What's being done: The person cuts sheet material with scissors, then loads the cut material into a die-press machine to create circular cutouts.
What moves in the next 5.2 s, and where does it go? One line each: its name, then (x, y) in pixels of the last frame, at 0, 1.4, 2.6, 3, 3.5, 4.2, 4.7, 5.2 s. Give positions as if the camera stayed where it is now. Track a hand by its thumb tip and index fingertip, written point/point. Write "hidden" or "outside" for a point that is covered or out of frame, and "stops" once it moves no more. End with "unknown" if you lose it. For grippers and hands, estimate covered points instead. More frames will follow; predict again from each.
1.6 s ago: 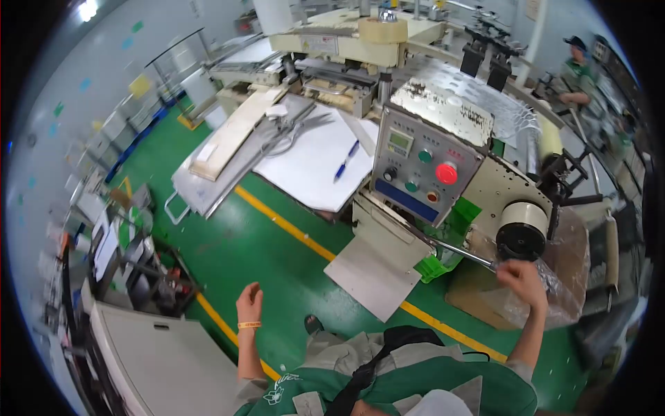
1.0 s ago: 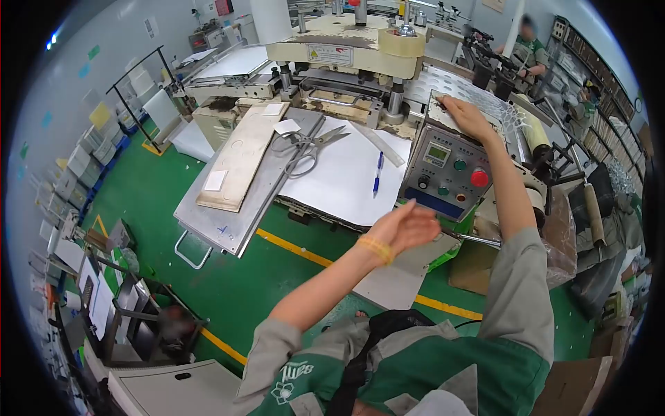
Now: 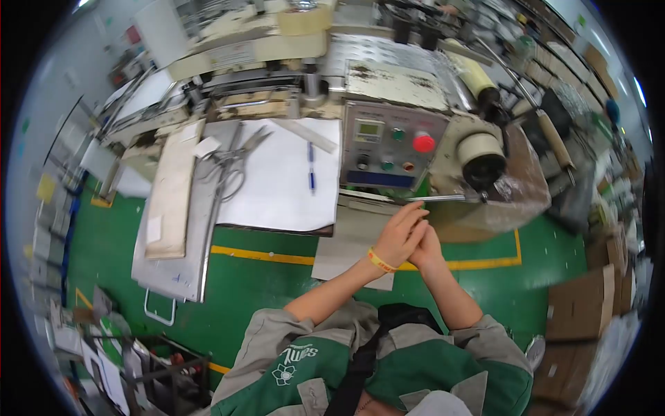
beige rectangular die board: (173, 185) (173, 185) (172, 193) (179, 191) (143, 197) (181, 200) (176, 207) (177, 210)
left hand: (422, 225)/(423, 214) (216, 311)/(212, 297) (139, 229)/(146, 220) (143, 225)/(153, 222) (123, 217)/(134, 202) (120, 236)/(134, 208) (148, 273)/(140, 237) (151, 275)/(142, 239)
right hand: (416, 217)/(406, 213) (357, 289)/(366, 297) (174, 202)/(187, 188) (163, 206)/(176, 203) (112, 255)/(113, 242) (138, 224)/(151, 209) (161, 241)/(175, 223) (165, 249)/(175, 230)

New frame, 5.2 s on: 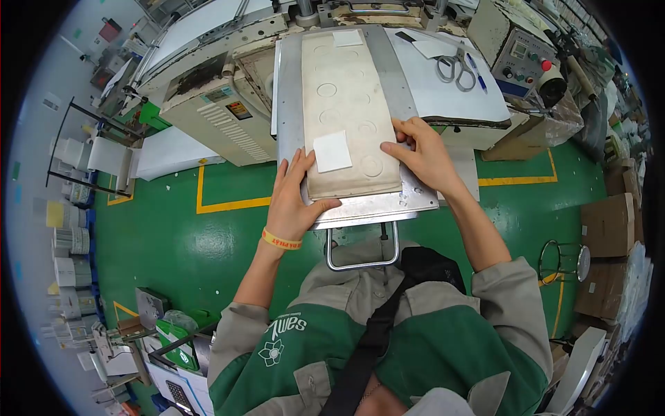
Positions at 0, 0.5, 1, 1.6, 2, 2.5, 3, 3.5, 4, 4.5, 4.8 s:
beige rectangular die board: (347, 110) (347, 108) (347, 107) (349, 102) (352, 100) (349, 106) (346, 105) (349, 99) (343, 97) (374, 84) (374, 84)
right hand: (386, 148)/(388, 123) (384, 149)/(387, 122) (385, 148)/(387, 120) (386, 148)/(390, 121) (389, 148)/(390, 118) (388, 147)/(391, 120) (385, 150)/(389, 122) (383, 142)/(387, 103) (365, 72)/(357, 52) (407, 40)/(399, 30) (458, 42)/(455, 36)

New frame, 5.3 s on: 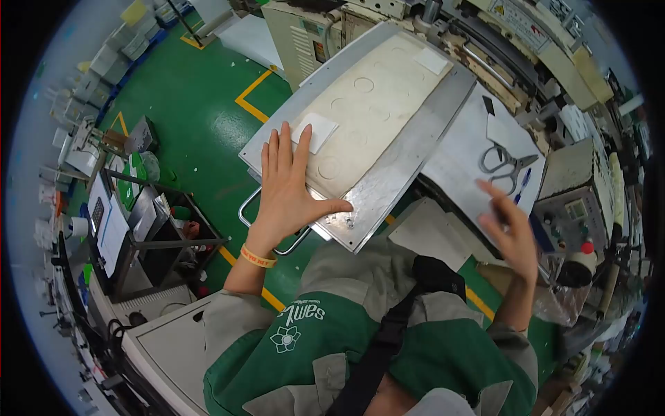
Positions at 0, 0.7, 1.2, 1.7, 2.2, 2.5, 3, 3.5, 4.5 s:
steel ruler: (493, 159) (393, 221) (395, 221) (394, 220) stops
left hand: (348, 207)/(307, 127) (335, 206)/(312, 133) (336, 205)/(317, 135) (336, 204)/(318, 136) (336, 204)/(320, 139) (338, 205)/(320, 142) unknown
right hand: (483, 217)/(484, 185) (413, 252)/(419, 223) (410, 250)/(418, 223) stops

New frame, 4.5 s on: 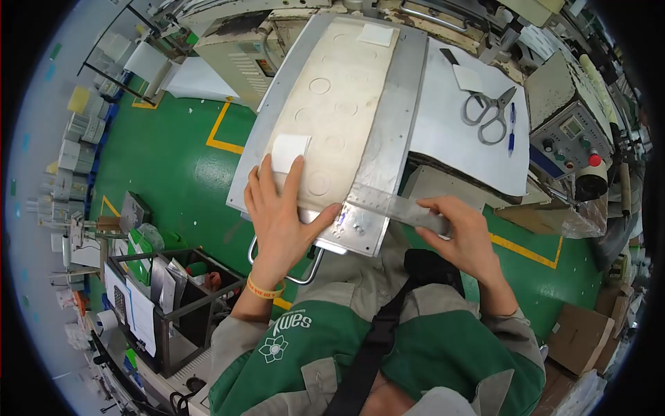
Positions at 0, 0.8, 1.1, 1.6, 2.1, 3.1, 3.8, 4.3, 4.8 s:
beige rectangular die board: (330, 107) (342, 104) (342, 96) (340, 95) (342, 90) (340, 95) (346, 92) (345, 93) (337, 108)
steel ruler: (398, 209) (441, 56) (435, 55) (434, 54) (434, 53) (432, 54) (431, 54) (430, 54) (461, 63)
left hand: (334, 209)/(300, 162) (388, 52)/(335, 21) (388, 52)/(339, 20) (375, 47)/(339, 27) (375, 35)/(344, 25) (369, 42)/(339, 29) (367, 42)/(383, 36) (368, 41)/(384, 36) (368, 28)/(367, 14)
right hand: (426, 231)/(426, 203) (461, 70)/(456, 58) (452, 69)/(449, 56) stops

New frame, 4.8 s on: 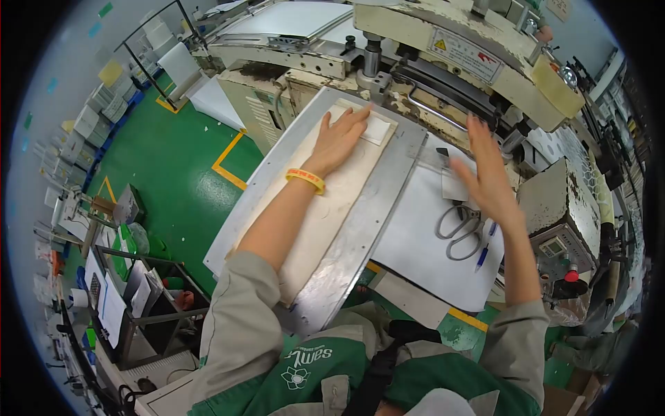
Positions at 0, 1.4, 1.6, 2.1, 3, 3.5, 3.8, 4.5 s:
metal plate with handle: (320, 203) (320, 203) (320, 203) (320, 203) (320, 203) (335, 210) (343, 220) (379, 194)
beige rectangular die board: (320, 193) (320, 193) (320, 193) (320, 193) (320, 193) (320, 193) (324, 206) (380, 200)
left hand: (362, 126)/(368, 105) (294, 253)/(276, 165) (318, 268)/(322, 210) (316, 264)/(318, 204) (165, 227)/(173, 189) (180, 240)/(214, 215) (188, 263)/(207, 240) (175, 328)/(183, 309)
right hand: (454, 159)/(470, 119) (317, 122)/(327, 91) (316, 98)/(324, 67) (313, 118)/(325, 85) (249, 174)/(253, 120) (323, 118)/(340, 93) (229, 170)/(247, 119) (249, 177)/(307, 132)

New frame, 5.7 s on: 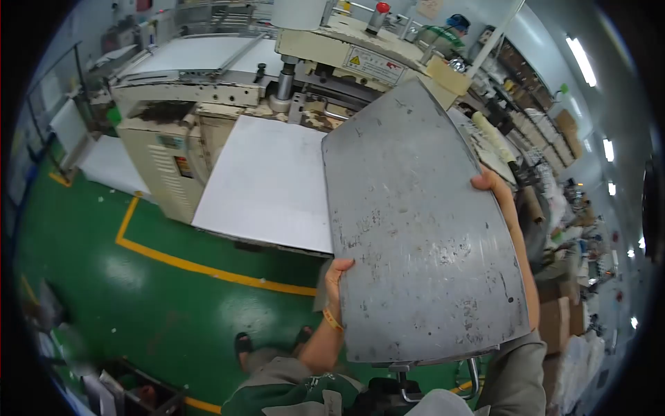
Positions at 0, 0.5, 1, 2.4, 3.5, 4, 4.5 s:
metal plate with handle: (421, 224) (343, 239) (302, 240) (304, 242) (297, 243) (295, 242) (292, 237)
steel ruler: (391, 165) (391, 165) (391, 165) (383, 117) (331, 155) (359, 174) (384, 191)
left hand: (346, 261)/(372, 241) (280, 283)/(298, 254) (251, 274)/(269, 255) (289, 180)/(290, 156) (289, 165)/(289, 151) (288, 159)/(298, 150) (291, 155)/(294, 140)
right hand: (477, 179)/(454, 163) (422, 213)/(394, 194) (358, 204)/(344, 199) (383, 140)/(385, 118) (344, 166)/(337, 150) (347, 170)/(345, 161) (301, 156)/(306, 152)

